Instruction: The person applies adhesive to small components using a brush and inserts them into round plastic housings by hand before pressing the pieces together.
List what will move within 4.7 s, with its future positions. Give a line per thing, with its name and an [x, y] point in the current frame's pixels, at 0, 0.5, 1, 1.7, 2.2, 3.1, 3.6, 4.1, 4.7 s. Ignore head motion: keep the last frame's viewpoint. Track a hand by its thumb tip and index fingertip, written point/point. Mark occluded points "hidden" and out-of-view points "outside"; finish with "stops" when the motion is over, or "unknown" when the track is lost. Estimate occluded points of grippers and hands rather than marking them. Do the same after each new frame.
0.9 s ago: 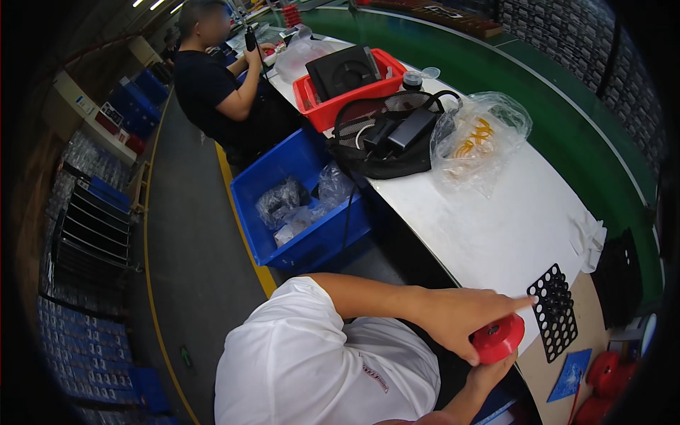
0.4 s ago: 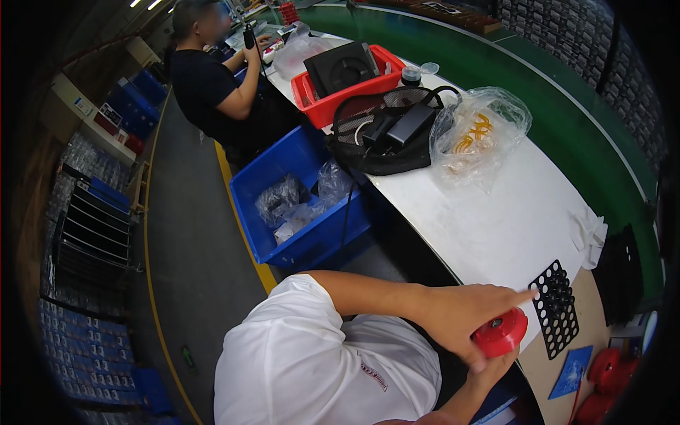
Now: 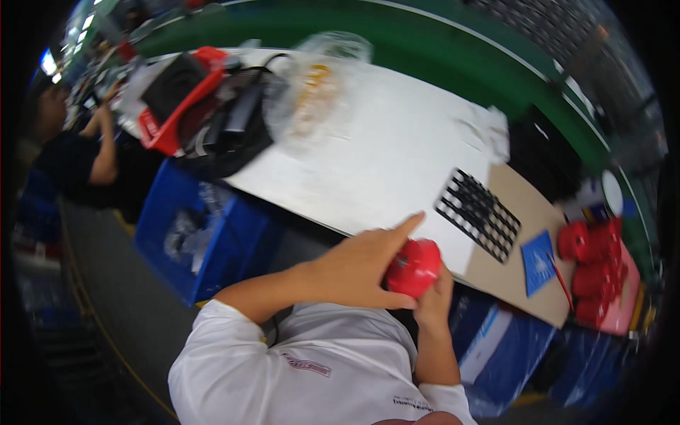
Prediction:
round red plastic housing: [414, 268] [421, 271] [403, 266] [401, 262] [393, 266] [417, 274] [447, 282] [419, 293] [588, 237]
left hand: [403, 306]/[414, 222] [400, 308]/[434, 223] [397, 310]/[409, 201] [403, 310]/[401, 194] [376, 311]/[412, 223] [404, 311]/[430, 222] [391, 318]/[416, 213] [390, 326]/[455, 257] [397, 315]/[433, 269]
right hand: [418, 267]/[416, 245] [412, 271]/[409, 248] [400, 262]/[398, 236] [400, 260]/[396, 246] [392, 261]/[384, 243] [417, 268]/[409, 250] [438, 280]/[444, 264] [415, 291]/[416, 278] [590, 241]/[594, 246]

